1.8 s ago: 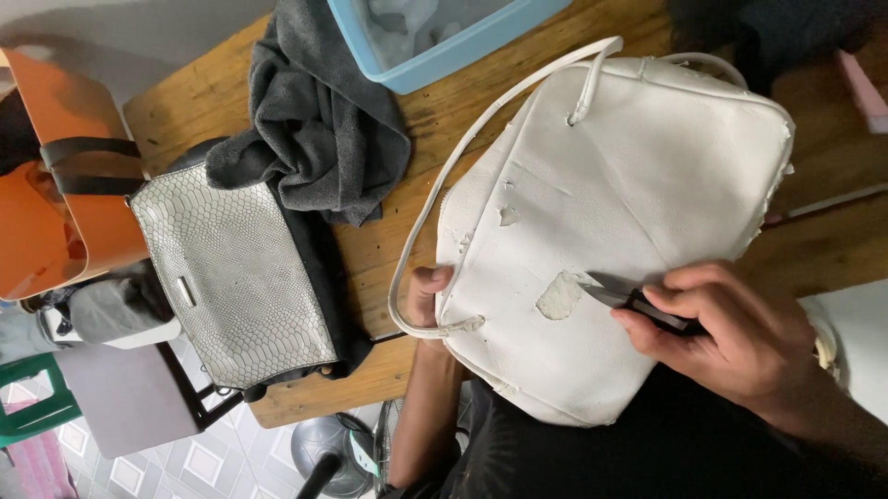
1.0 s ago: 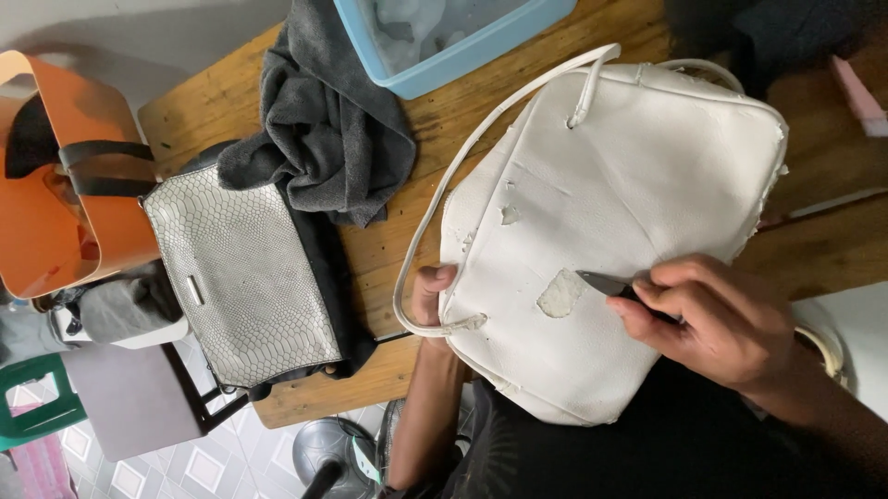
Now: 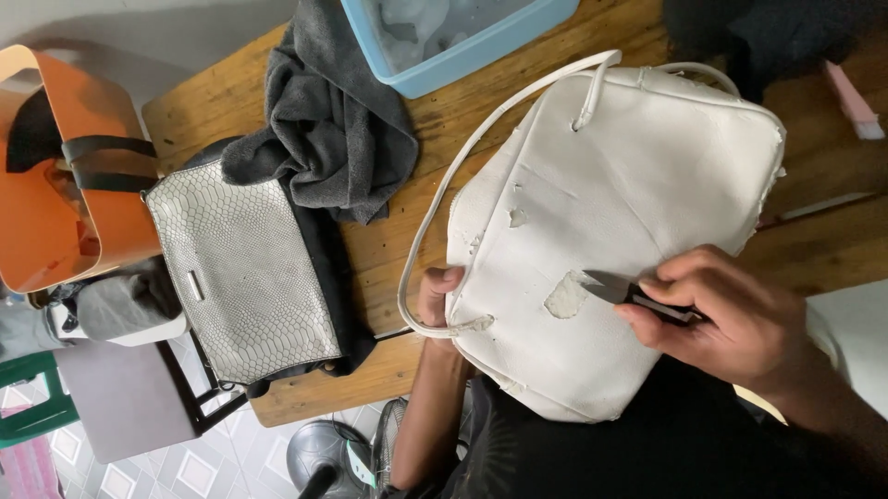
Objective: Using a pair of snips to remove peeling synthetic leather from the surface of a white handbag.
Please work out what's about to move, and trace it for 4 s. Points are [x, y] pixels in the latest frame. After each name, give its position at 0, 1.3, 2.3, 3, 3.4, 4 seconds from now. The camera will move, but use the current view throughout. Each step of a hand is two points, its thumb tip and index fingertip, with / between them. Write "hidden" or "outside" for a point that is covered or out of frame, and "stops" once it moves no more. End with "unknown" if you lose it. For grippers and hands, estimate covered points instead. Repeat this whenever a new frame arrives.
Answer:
left hand: [455, 276]/[473, 276] [450, 276]/[485, 259] [452, 283]/[494, 244] [453, 283]/[493, 253] [452, 282]/[486, 264] [451, 278]/[493, 251]
right hand: [619, 312]/[659, 298] [613, 307]/[649, 299] [610, 298]/[646, 294] [613, 305]/[649, 297] [614, 302]/[652, 294] [609, 296]/[642, 297]

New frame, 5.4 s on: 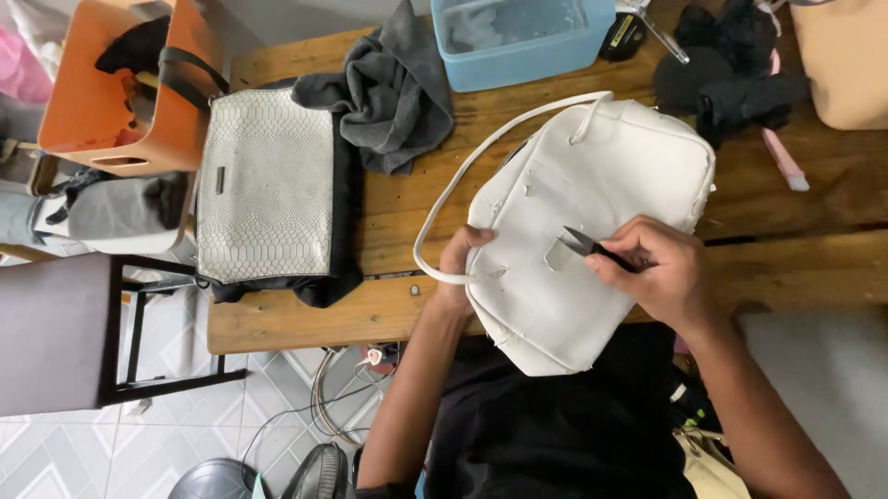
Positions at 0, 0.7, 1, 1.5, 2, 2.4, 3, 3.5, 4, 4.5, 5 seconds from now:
white handbag: [583, 229] [568, 255] [559, 261] [561, 224] [569, 180] [569, 182] [570, 187] [571, 186] stops
black-handled snips: [594, 248] [604, 232] [614, 228] [585, 148] [557, 73] [570, 84] [562, 82] [569, 72] [559, 92] [564, 77] [558, 87]
left hand: [487, 234]/[511, 236] [502, 186]/[527, 198] [493, 208]/[534, 203] [486, 156]/[514, 165] [525, 65]/[550, 84] [513, 87]/[519, 104] [513, 88]/[519, 105] [516, 85]/[525, 105] [518, 85]/[507, 106] stops
right hand: [592, 257]/[611, 256] [612, 243]/[611, 237] [623, 238]/[615, 239] [654, 200]/[628, 174] [569, 87]/[561, 70] [585, 97]/[563, 78] [576, 93]/[550, 69] [584, 72]/[560, 65] [579, 99]/[549, 71] [578, 84]/[554, 62] [575, 97]/[547, 70]

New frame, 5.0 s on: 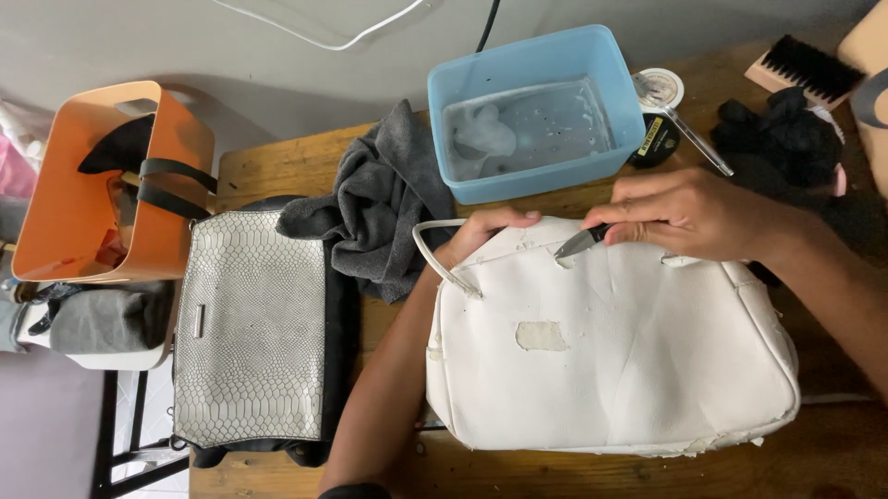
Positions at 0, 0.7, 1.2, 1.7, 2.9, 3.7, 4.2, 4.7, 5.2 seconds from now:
white handbag: [608, 340] [606, 340] [606, 339] [607, 340] [600, 350] stops
black-handled snips: [592, 234] [593, 234] [599, 232] [590, 238] [627, 311] [614, 309] [619, 317] [609, 304] [613, 315]
left hand: [539, 217]/[525, 237] [538, 217]/[517, 237] [537, 217]/[525, 235] [537, 219]/[525, 235] [544, 238]/[547, 248] stops
right hand: [614, 248]/[577, 213] [614, 246]/[579, 214] [622, 243]/[584, 212] [613, 248]/[576, 215] [640, 338]/[644, 301] [622, 337]/[634, 311] [624, 352]/[639, 312] [619, 330]/[623, 307] [612, 338]/[630, 302]

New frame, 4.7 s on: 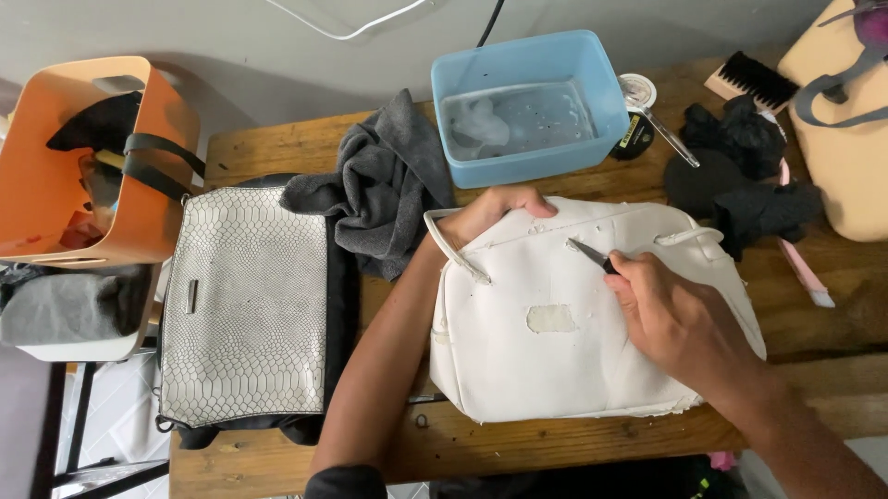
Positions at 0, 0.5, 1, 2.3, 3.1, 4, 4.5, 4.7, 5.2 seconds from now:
right hand: [615, 285]/[619, 264] [609, 293]/[624, 260] [597, 285]/[612, 258] [626, 298]/[641, 258] [631, 293]/[641, 276] [615, 286]/[645, 276] [605, 282]/[638, 281] [611, 278]/[640, 278] [604, 277]/[635, 279]

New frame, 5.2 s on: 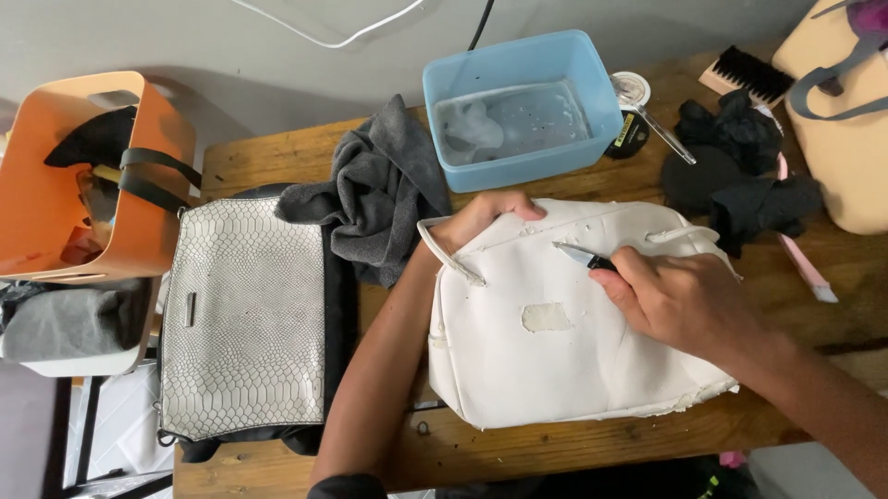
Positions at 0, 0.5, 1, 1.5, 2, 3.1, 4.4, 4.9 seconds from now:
white handbag: [590, 312] [591, 316] [590, 316] [596, 321] [600, 318] [601, 315] [604, 323] [605, 324]
black-handled snips: [594, 262] [595, 264] [613, 260] [616, 248] [636, 223] [634, 224] [631, 256] [628, 260]
left hand: [540, 212]/[541, 224] [541, 215]/[544, 230] [539, 215]/[545, 224] [560, 211]/[575, 245] [556, 215]/[571, 235] [572, 214]/[597, 205] [585, 240]/[529, 244] [583, 244]/[528, 247]
right hand: [602, 280]/[633, 280] [603, 282]/[635, 283] [621, 283]/[649, 276] [629, 262]/[661, 246] [649, 239]/[670, 220] [651, 241]/[676, 211] [653, 272]/[669, 236] [653, 280]/[670, 242]

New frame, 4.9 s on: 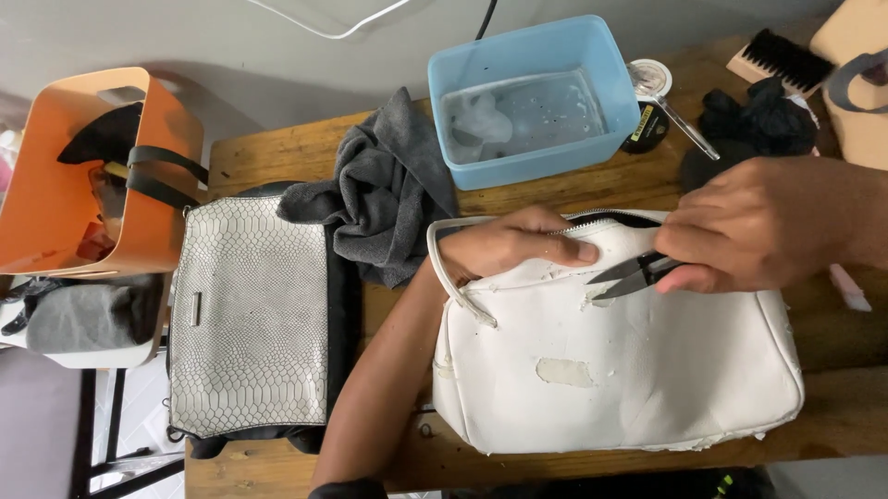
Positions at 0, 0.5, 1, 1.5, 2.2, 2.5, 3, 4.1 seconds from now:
white handbag: [616, 342] [617, 344] [616, 343] [605, 342] [599, 345] [600, 345] [601, 345] [658, 366]
black-handled snips: [644, 270] [635, 275] [617, 282] [643, 309] [625, 301] [634, 305] [629, 282] [630, 320]
left hand: [594, 256]/[535, 257] [595, 259]/[547, 272] [597, 252]/[551, 270] [592, 249]/[532, 255] [593, 246]/[533, 252] [593, 246]/[531, 244] [593, 246]/[538, 251] [569, 290]/[583, 312]
right hand: [670, 293]/[690, 252] [651, 290]/[677, 253] [632, 295]/[678, 264] [651, 342]/[697, 319] [633, 325]/[670, 323] [641, 332]/[679, 325] [635, 311]/[670, 313] [643, 340]/[661, 342]

